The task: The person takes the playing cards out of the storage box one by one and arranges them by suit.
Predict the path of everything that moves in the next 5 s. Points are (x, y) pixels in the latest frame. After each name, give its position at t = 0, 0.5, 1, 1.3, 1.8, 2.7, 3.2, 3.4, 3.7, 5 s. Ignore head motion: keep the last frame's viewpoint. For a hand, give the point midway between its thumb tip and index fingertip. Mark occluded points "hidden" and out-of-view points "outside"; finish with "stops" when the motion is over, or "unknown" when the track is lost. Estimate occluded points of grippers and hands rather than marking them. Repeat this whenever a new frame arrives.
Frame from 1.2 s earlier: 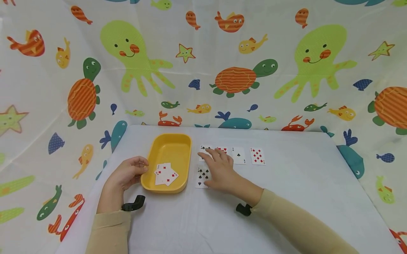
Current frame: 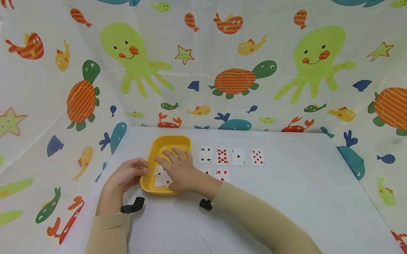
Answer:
four of diamonds playing card: (165, 177) (165, 177) (161, 178) (162, 178) (161, 179) (161, 174) (163, 172) (165, 170) (169, 169) (208, 167)
right hand: (157, 174) (154, 178) (154, 179) (156, 180) (154, 179) (154, 175) (155, 171) (157, 169) (161, 167) (202, 167)

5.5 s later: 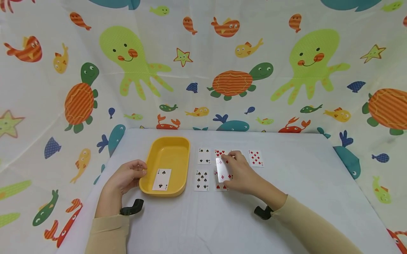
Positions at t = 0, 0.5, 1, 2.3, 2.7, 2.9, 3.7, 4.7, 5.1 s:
four of diamonds playing card: (224, 169) (240, 173) (250, 178) (260, 181) stops
right hand: (219, 170) (235, 174) (246, 177) (254, 179) (242, 173) (232, 172) (183, 172) (153, 175) (149, 177)

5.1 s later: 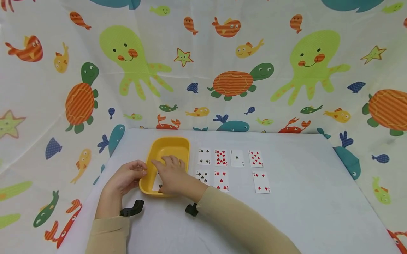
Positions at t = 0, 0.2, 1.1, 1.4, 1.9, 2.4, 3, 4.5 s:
two of clubs playing card: (158, 181) (158, 181) (159, 181) (159, 179) (159, 177) (159, 175) (159, 171) (183, 169)
right hand: (149, 177) (150, 178) (153, 181) (154, 179) (153, 178) (151, 174) (151, 171) (175, 169)

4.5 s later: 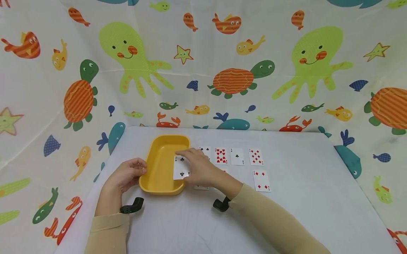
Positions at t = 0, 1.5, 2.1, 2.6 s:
two of clubs playing card: (182, 167) (225, 176) (236, 178) hidden
right hand: (174, 168) (221, 176) (231, 178) unknown

